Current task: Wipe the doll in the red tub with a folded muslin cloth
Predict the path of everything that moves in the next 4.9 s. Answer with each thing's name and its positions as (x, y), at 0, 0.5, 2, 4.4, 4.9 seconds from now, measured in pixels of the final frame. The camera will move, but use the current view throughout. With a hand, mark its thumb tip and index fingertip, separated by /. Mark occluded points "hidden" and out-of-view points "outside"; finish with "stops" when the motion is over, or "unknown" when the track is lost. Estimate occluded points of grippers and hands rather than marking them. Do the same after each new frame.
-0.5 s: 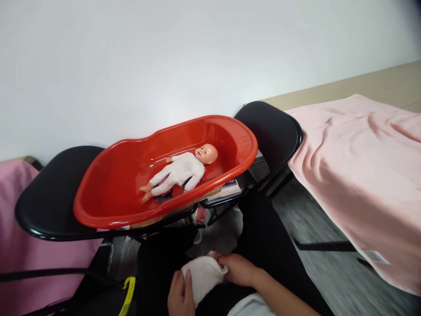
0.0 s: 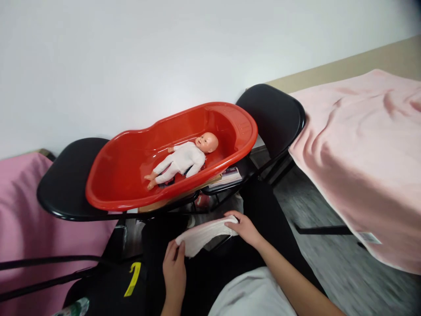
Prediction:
white muslin cloth: (206, 233) (209, 221) (219, 216) (218, 236) (219, 231)
right hand: (227, 223)/(225, 217) (228, 212)/(229, 213) (223, 212)/(226, 214) (226, 223)/(224, 219) (226, 216)/(225, 214)

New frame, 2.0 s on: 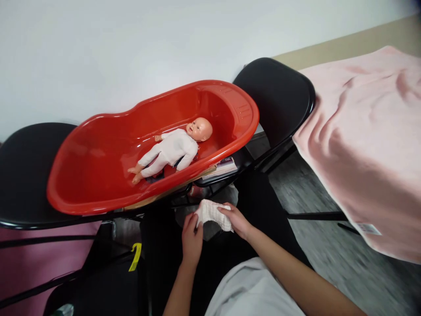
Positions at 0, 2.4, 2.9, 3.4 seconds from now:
white muslin cloth: (213, 213) (220, 228) (220, 224) (194, 242)
right hand: (218, 208)/(220, 209) (220, 219)/(217, 213) (220, 211)/(218, 208) (187, 262)/(182, 244)

